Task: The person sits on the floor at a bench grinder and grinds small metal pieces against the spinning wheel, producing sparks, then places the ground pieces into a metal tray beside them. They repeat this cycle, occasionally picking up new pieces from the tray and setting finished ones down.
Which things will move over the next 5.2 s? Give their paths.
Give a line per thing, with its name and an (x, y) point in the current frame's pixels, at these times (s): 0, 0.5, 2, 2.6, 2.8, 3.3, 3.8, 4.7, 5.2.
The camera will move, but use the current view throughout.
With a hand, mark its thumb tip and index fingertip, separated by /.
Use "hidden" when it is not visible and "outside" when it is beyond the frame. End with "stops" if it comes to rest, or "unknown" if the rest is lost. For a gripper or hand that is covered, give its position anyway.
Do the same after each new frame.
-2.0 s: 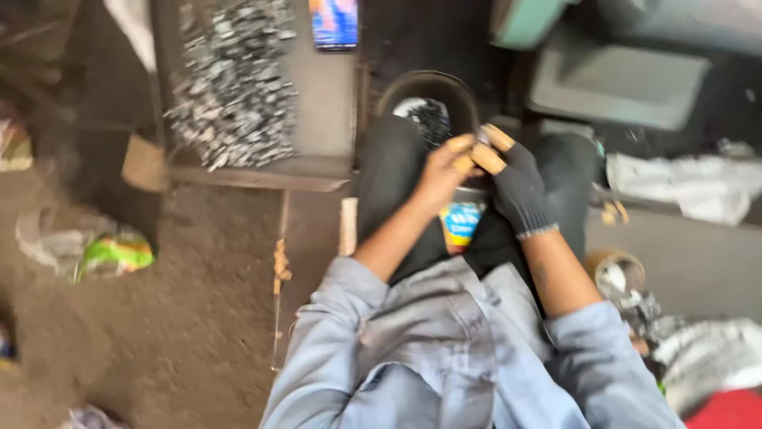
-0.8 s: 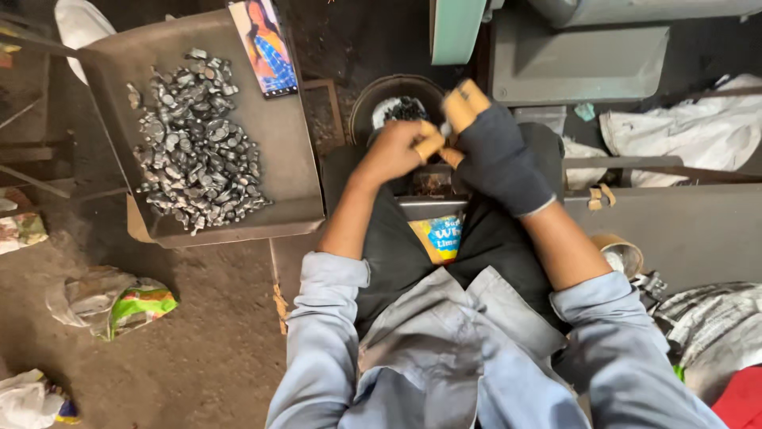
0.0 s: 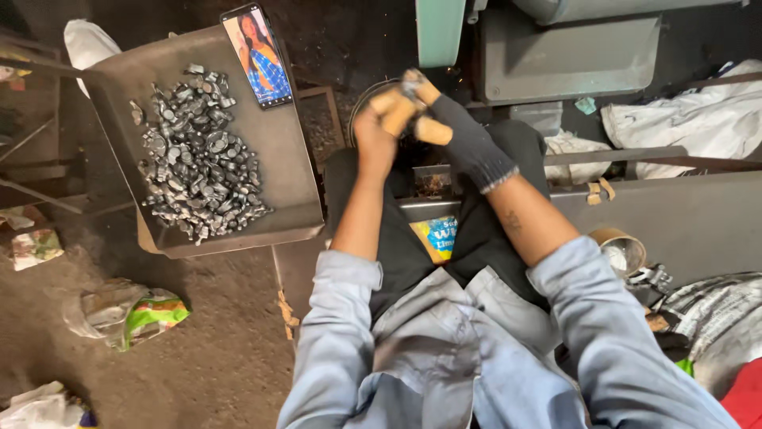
small metal piece: (411, 88) (432, 69) hidden hidden hidden hidden hidden hidden hidden
small metal piece: hidden hidden hidden (455, 143) (444, 60) (445, 114) (442, 66) (439, 57) (443, 78)
left hand: (407, 102)/(406, 87) (451, 88)/(454, 81) (265, 139)/(262, 126) (473, 157)/(484, 159) (450, 73)/(458, 66) (440, 133)/(438, 129) (437, 87)/(431, 60) (456, 82)/(454, 81) (441, 93)/(444, 80)
right hand: (415, 124)/(410, 81) (433, 78)/(434, 85) (393, 179)/(390, 147) (467, 129)/(453, 142) (435, 83)/(434, 78) (455, 132)/(452, 87) (443, 89)/(427, 81) (440, 61)/(443, 72) (447, 79)/(436, 78)

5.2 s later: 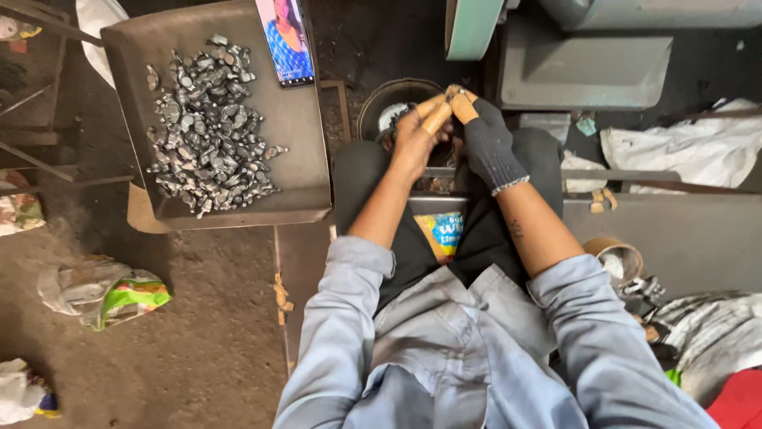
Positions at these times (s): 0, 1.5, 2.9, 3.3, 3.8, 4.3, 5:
small metal piece: hidden (476, 121) (420, 72) (461, 69) (470, 80) (441, 62) hidden
left hand: (450, 107)/(453, 96) (468, 140)/(482, 143) (425, 94)/(426, 78) (469, 96)/(470, 93) (463, 107)/(461, 87) (437, 49)/(436, 33) (291, 95)/(284, 76)
right hand: (459, 94)/(448, 92) (475, 133)/(455, 127) (430, 113)/(428, 77) (456, 80)/(451, 87) (459, 85)/(466, 79) (427, 92)/(422, 77) (402, 176)/(401, 141)

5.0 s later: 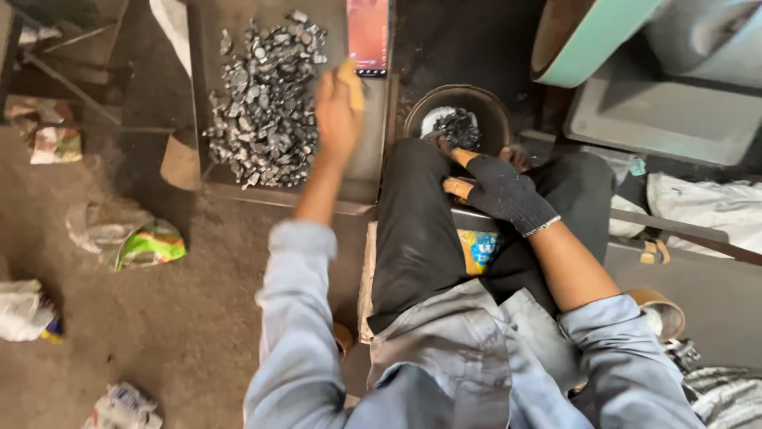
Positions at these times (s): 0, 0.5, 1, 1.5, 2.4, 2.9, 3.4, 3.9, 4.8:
small metal piece: hidden (521, 172) (533, 98) (534, 138) (537, 89) (539, 99) (521, 83) hidden hidden
left hand: (354, 86)/(352, 66) (527, 207)/(529, 213) (515, 104)/(517, 107) (519, 153)/(520, 129) (526, 125)/(534, 118) (525, 123)/(519, 109) (510, 70)/(510, 56) (331, 116)/(333, 90) (512, 189)/(518, 189)
right hand: (451, 188)/(456, 152) (528, 175)/(513, 176) (512, 95)/(514, 102) (528, 144)/(530, 138) (533, 109)/(527, 108) (526, 109)/(539, 101) (523, 97)/(513, 87) (472, 157)/(482, 125) (527, 180)/(518, 165)

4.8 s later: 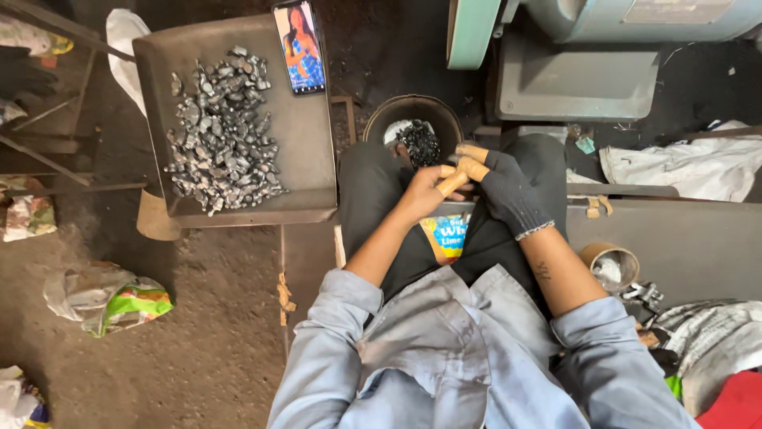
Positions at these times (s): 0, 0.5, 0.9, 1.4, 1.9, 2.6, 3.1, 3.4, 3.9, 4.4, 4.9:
small metal piece: (456, 161) (458, 156) (459, 151) (458, 91) (451, 130) (433, 91) (459, 85) (462, 91) (444, 83) hidden hidden
left hand: (460, 178)/(467, 178) (447, 170)/(446, 155) (457, 175)/(464, 165) (458, 95)/(471, 92) (457, 139)/(456, 131) (429, 109)/(429, 97) (463, 106)/(464, 103) (459, 111)/(452, 95) (436, 76)/(431, 63) (312, 100)/(298, 92) (418, 137)/(418, 123)
right hand: (466, 164)/(457, 153) (448, 189)/(457, 150) (465, 164)/(461, 148) (444, 95)/(448, 98) (462, 138)/(477, 102) (437, 122)/(438, 84) (452, 88)/(454, 94) (452, 98)/(465, 90) (450, 96)/(438, 83) (426, 148)/(437, 124) (433, 134)/(428, 125)

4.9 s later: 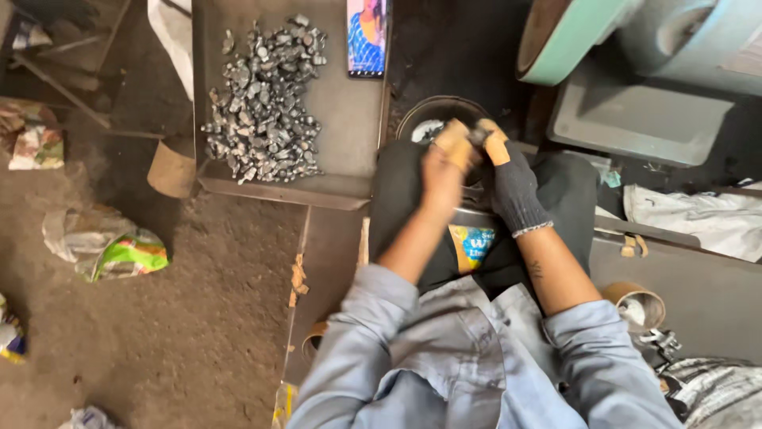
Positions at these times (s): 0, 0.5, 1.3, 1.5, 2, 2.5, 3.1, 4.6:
small metal piece: (476, 136) (522, 100) (522, 132) (516, 104) (509, 126) (523, 100) (508, 101) hidden
left hand: (465, 142)/(466, 128) (513, 109)/(520, 111) (518, 160)/(513, 133) (511, 112)/(509, 92) (498, 147)/(497, 132) (522, 125)/(516, 126) (499, 107)/(498, 93) (443, 131)/(436, 107)
right hand: (483, 142)/(478, 132) (506, 114)/(508, 108) (524, 138)/(513, 134) (519, 126)/(509, 109) (506, 140)/(518, 120) (519, 105)/(513, 112) (520, 112)/(509, 100) (457, 168)/(457, 137)

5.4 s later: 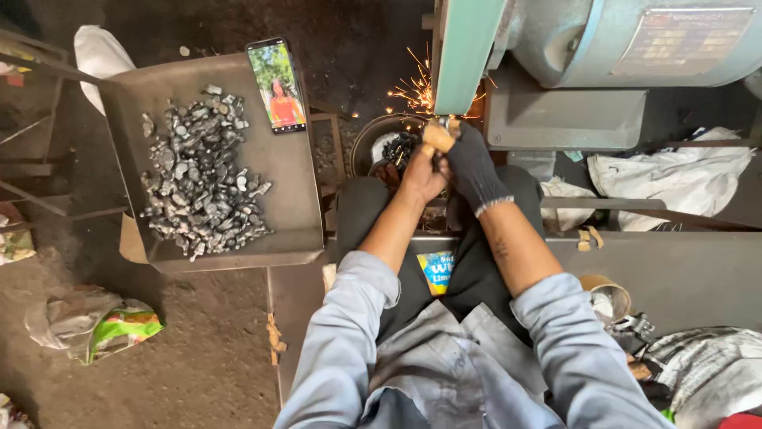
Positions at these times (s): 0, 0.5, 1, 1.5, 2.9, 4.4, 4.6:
small metal piece: (444, 122) (451, 168) (418, 114) (449, 116) (408, 141) hidden hidden
small metal piece: hidden hidden hidden hidden hidden (441, 128) (442, 159)
left hand: (442, 119)/(448, 124) (443, 173)/(442, 156) (403, 121)/(404, 106) (458, 141)/(458, 137) (333, 155)/(314, 133) (432, 137)/(441, 135) (438, 175)/(438, 173)
right hand: (428, 132)/(433, 136) (434, 177)/(447, 163) (404, 151)/(401, 129) (445, 132)/(442, 131) (418, 176)/(425, 153) (425, 142)/(426, 132) (440, 190)/(439, 161)

